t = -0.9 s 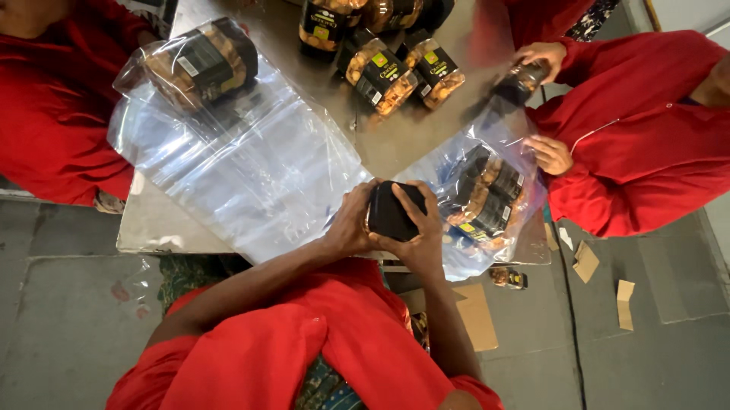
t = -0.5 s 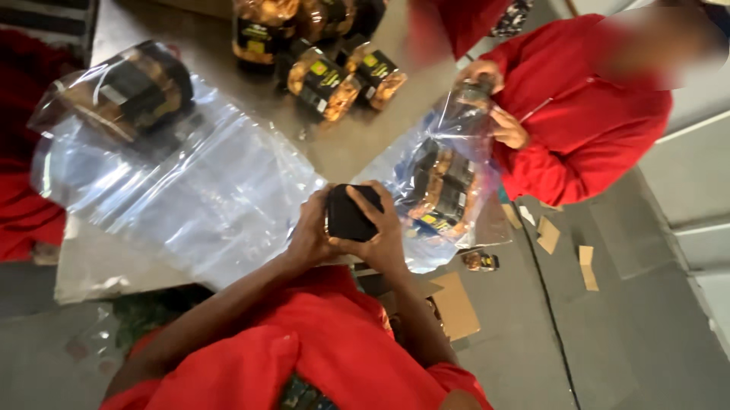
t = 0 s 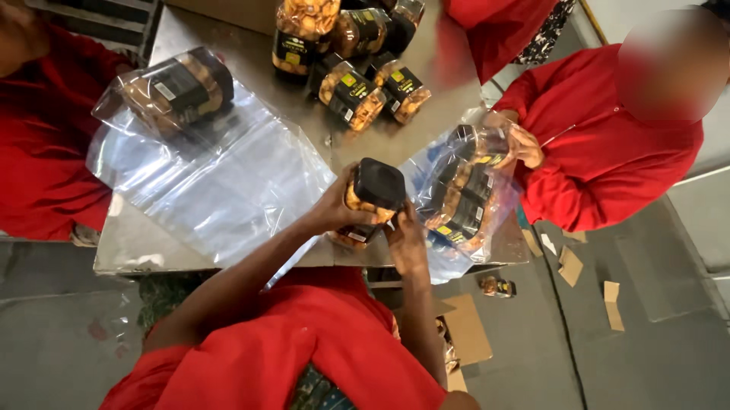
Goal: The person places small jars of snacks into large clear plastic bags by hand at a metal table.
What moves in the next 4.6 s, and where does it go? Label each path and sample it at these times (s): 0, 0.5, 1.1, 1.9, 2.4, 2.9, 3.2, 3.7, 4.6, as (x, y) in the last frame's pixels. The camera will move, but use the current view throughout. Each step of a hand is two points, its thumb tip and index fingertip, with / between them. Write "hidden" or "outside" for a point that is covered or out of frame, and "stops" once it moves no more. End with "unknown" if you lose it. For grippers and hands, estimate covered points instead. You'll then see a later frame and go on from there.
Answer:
snack jar with black lid: (368, 203) (370, 204) (377, 207) (379, 207) (378, 206) (379, 207) (373, 211) (346, 245) (344, 236)
left hand: (374, 221)/(366, 161) (372, 226)/(366, 164) (371, 245)/(368, 180) (372, 241)/(361, 179) (371, 238)/(360, 178) (348, 244)/(354, 209) (296, 240)/(298, 226) (288, 226)/(298, 188) (286, 224)/(298, 180)
right hand: (404, 216)/(400, 192) (387, 225)/(408, 183) (362, 233)/(387, 192) (358, 233)/(388, 192) (356, 231)/(386, 190) (357, 244)/(402, 188) (355, 239)/(374, 207) (367, 251)/(358, 213) (352, 241)/(340, 202)

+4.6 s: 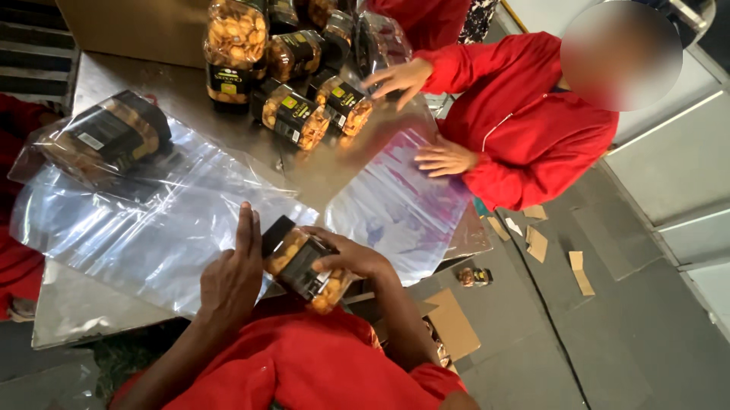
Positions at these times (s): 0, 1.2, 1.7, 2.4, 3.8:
snack jar with black lid: (306, 265) (253, 229) (198, 184) (154, 168) (145, 175)
large clear plastic bag: (169, 211) (164, 209) (156, 211) (153, 212) (164, 227)
left hand: (245, 261)/(251, 215) (240, 267)/(257, 218) (241, 267)/(258, 224) (244, 289)/(263, 232) (276, 298)/(296, 260)
right hand: (316, 268)/(300, 229) (270, 227)/(263, 202) (210, 191)/(194, 170) (155, 185)/(189, 154) (295, 142)/(314, 102)

